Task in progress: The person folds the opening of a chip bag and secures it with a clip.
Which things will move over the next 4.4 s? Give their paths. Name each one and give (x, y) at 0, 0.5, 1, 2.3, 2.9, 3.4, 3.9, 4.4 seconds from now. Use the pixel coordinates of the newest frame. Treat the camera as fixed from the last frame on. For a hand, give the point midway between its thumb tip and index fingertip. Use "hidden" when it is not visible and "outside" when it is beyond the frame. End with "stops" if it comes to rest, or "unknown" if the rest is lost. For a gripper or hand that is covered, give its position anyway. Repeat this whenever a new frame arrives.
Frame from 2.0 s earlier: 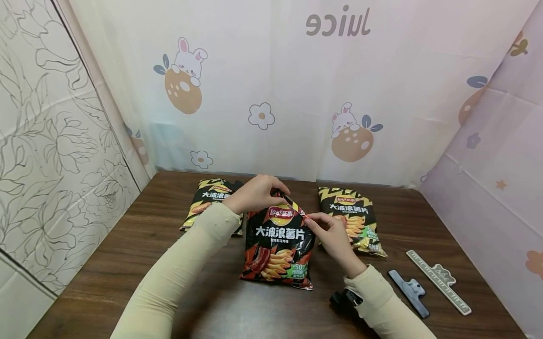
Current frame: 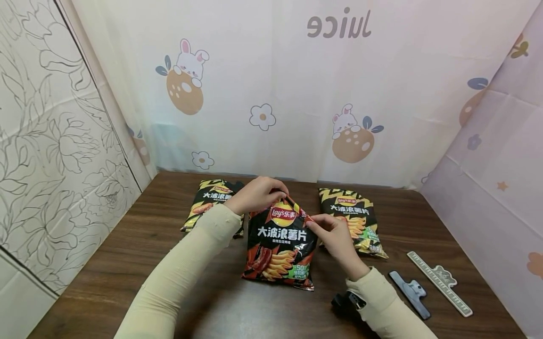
right hand: (315, 222) (316, 222) (327, 219) (411, 251) (421, 271) (420, 281) stops

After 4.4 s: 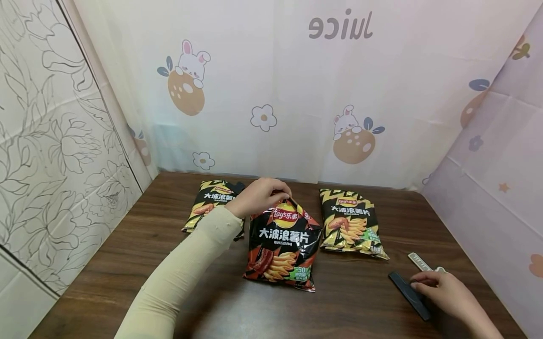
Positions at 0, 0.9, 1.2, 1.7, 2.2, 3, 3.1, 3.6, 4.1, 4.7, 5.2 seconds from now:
dark gray bag clip: (411, 295) (410, 295) (407, 294) (395, 276) (380, 255) (353, 227) (349, 225) (332, 213) (321, 208) (313, 209) (312, 209)
right hand: (420, 283) (421, 284) (418, 281) (410, 264) (396, 245) (368, 221) (365, 218) (347, 206) (335, 202) (328, 203) (327, 205)

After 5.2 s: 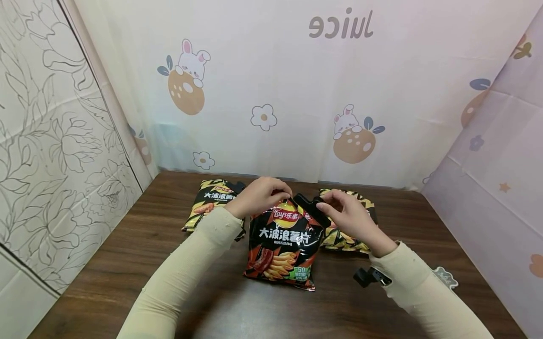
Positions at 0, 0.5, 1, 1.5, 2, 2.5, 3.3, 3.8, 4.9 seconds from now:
left hand: (299, 197) (299, 197) (299, 198) (298, 198) (299, 197) (299, 199) (296, 195) (281, 193) (274, 221)

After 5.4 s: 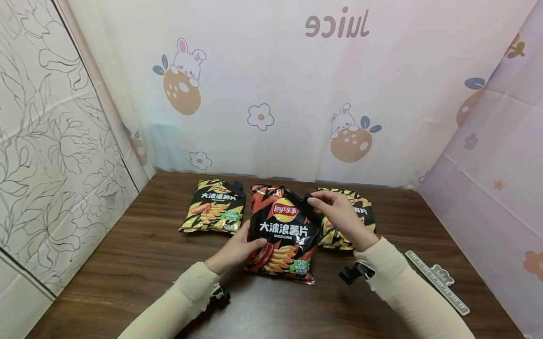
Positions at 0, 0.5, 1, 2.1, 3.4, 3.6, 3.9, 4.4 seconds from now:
red and black chip bag: (283, 234) (282, 233) (283, 232) (283, 231) (282, 219) (282, 216) (282, 213) (281, 209)
dark gray bag clip: (304, 204) (304, 203) (304, 203) (304, 203) (300, 193) (301, 190) (300, 187) (297, 184)
left hand: (273, 228) (271, 229) (272, 228) (271, 226) (268, 215) stops
right hand: (317, 198) (316, 196) (320, 194) (309, 235) (307, 220) (308, 217) (307, 215) (307, 210)

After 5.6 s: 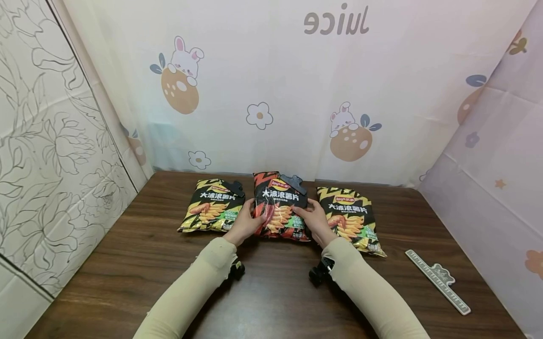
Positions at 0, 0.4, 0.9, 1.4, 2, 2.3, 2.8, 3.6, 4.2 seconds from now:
left hand: (267, 207) (267, 205) (267, 205) (267, 205) (269, 201) (279, 195) (307, 207) (331, 222) (341, 223)
right hand: (309, 202) (310, 205) (311, 206) (312, 207) (316, 204) (323, 198) (350, 198) (388, 208) (384, 215)

